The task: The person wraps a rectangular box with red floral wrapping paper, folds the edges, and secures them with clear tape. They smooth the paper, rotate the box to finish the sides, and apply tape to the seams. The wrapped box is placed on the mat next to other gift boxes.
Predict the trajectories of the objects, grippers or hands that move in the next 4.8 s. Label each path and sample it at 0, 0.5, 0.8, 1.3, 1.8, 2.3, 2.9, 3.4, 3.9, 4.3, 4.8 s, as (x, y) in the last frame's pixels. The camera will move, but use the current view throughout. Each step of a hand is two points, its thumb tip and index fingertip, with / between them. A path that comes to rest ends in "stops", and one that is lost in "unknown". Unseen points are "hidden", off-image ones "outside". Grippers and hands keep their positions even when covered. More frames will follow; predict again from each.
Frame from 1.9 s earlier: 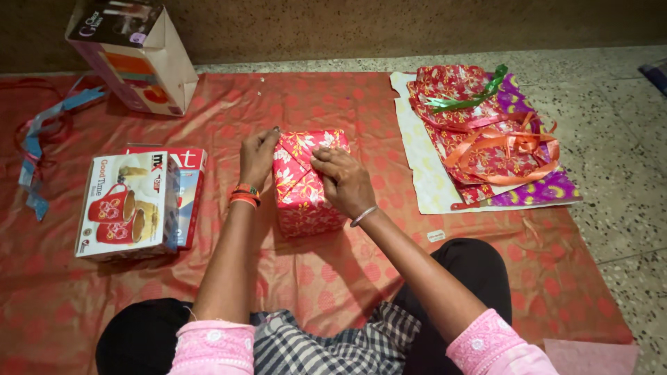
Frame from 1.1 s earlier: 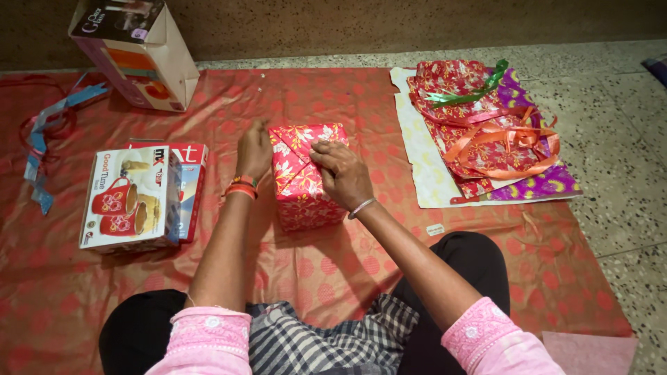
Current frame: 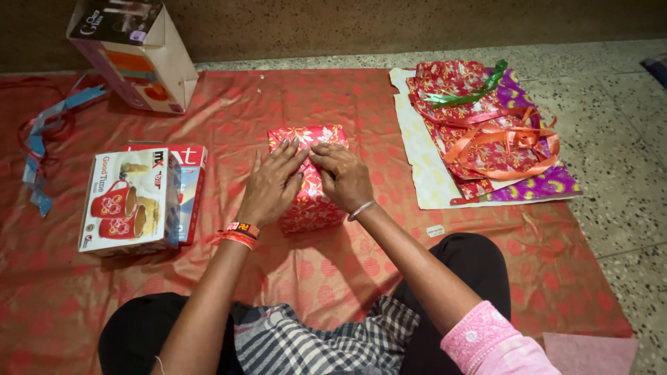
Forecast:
left hand: (300, 175)/(304, 148) (302, 174)/(305, 157) (303, 179)/(306, 162) (317, 211)/(306, 142) (323, 203)/(305, 144) (323, 204)/(304, 144) (322, 201)/(314, 151) (321, 192)/(315, 141) (318, 181)/(311, 129) (322, 204)/(313, 151) (323, 205)/(313, 152)
right hand: (321, 165)/(311, 154) (321, 164)/(312, 154) (321, 165)/(312, 154) (321, 161)/(313, 152) (319, 161)/(311, 151) (322, 162)/(312, 153) (329, 198)/(320, 172) (321, 185)/(312, 172) (348, 171)/(334, 158) (365, 172)/(363, 150) (363, 207)/(360, 185)

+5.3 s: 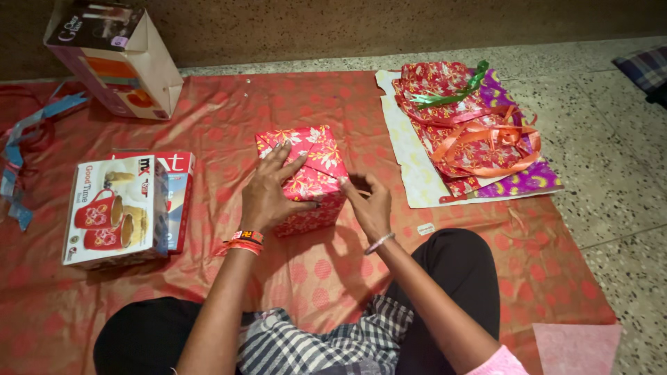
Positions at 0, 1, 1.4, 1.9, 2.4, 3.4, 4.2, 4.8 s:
left hand: (316, 206)/(304, 155) (318, 208)/(306, 158) (304, 200)/(293, 172) (274, 139)/(270, 140) (261, 129)/(262, 137) (301, 167)/(295, 143) (292, 141)/(290, 140) (289, 133)/(285, 129)
right hand: (343, 183)/(346, 180) (324, 168)/(307, 132) (311, 169)/(295, 152) (312, 169)/(299, 158) (310, 167)/(298, 155) (310, 166)/(300, 133) (308, 162)/(302, 154) (307, 163)/(302, 155)

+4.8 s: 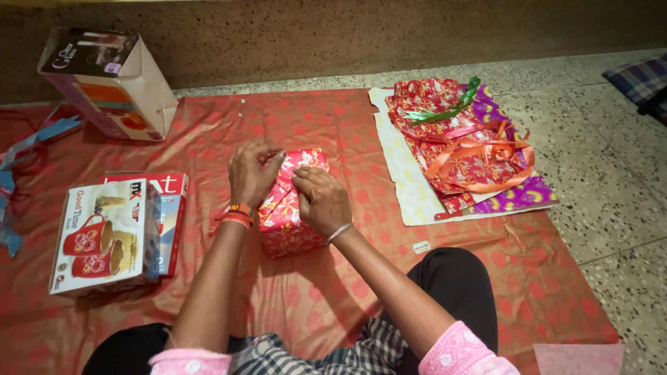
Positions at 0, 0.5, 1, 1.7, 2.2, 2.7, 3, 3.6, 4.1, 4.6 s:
box wrapped in red floral paper: (293, 203) (289, 201) (293, 197) (298, 178) (295, 179) (288, 178) (266, 180) (289, 196) (299, 199) (300, 201)
left hand: (281, 155)/(278, 152) (298, 220)/(287, 182) (308, 218)/(289, 174) (301, 171)/(281, 138) (299, 168)/(279, 136) (286, 166)/(266, 132) (247, 182)/(223, 147) (246, 214)/(249, 207) (263, 210)/(257, 208) (258, 210)/(254, 206)
right hand: (300, 187)/(294, 179) (301, 187)/(293, 178) (309, 172)/(298, 169) (288, 247)/(278, 212) (317, 222)/(321, 189) (326, 223)/(316, 225) (313, 208)/(302, 203) (331, 226)/(344, 187) (353, 189)/(364, 175) (348, 183)/(343, 176)

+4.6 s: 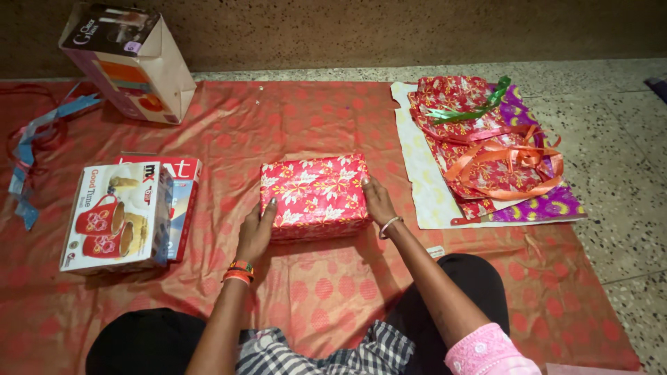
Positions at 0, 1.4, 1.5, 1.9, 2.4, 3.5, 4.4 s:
left hand: (272, 202)/(269, 197) (270, 178)/(266, 198) (270, 179)/(265, 198) (268, 177)/(265, 196) (268, 162)/(259, 187) (277, 178)/(266, 196) (274, 184)/(273, 198)
right hand: (366, 180)/(360, 173) (280, 192)/(273, 168) (279, 192)/(275, 166) (327, 183)/(340, 150) (332, 184)/(347, 153) (331, 202)/(339, 174) (317, 228)/(321, 196)

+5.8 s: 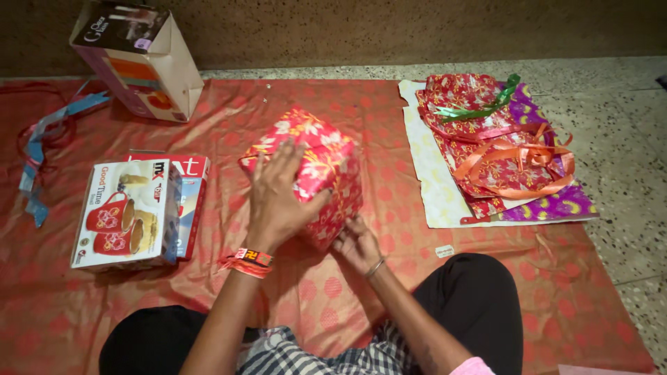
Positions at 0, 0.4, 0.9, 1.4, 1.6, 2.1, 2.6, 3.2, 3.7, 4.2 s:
box wrapped in red floral paper: (307, 175) (314, 190) (313, 189) (304, 190) (311, 180) (322, 184) (324, 176) (322, 177) (321, 169) (259, 149)
left hand: (325, 195)/(298, 144) (324, 219)/(318, 167) (338, 223)/(326, 174) (294, 207)/(262, 156) (306, 223)/(272, 177) (338, 214)/(307, 141) (333, 205)/(321, 151) (330, 202)/(324, 158) (330, 207)/(316, 158) (269, 184)/(251, 138)
right hand: (349, 219)/(344, 207) (335, 246)/(333, 236) (332, 202)/(354, 166) (320, 196)/(326, 165) (330, 161)/(318, 143) (338, 158)/(317, 145) (340, 178)/(326, 164) (339, 184)/(345, 156) (350, 188)/(351, 180) (286, 164)/(294, 142)

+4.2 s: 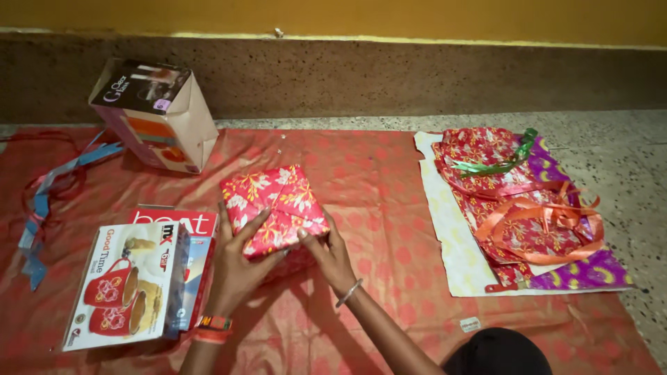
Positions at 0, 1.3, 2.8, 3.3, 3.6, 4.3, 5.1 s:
box wrapped in red floral paper: (274, 217) (265, 195) (254, 181) (260, 178) (260, 179) (262, 179) (273, 209)
left hand: (283, 254)/(267, 207) (264, 196)/(244, 157) (239, 158)/(216, 138) (244, 159)/(221, 137) (243, 161)/(221, 139) (260, 175)/(231, 146) (281, 239)/(268, 195)
right hand: (302, 233)/(310, 205) (320, 176)/(306, 176) (304, 176)/(295, 155) (292, 172)/(287, 151) (298, 172)/(302, 142) (313, 198)/(307, 188) (345, 203)/(347, 186)

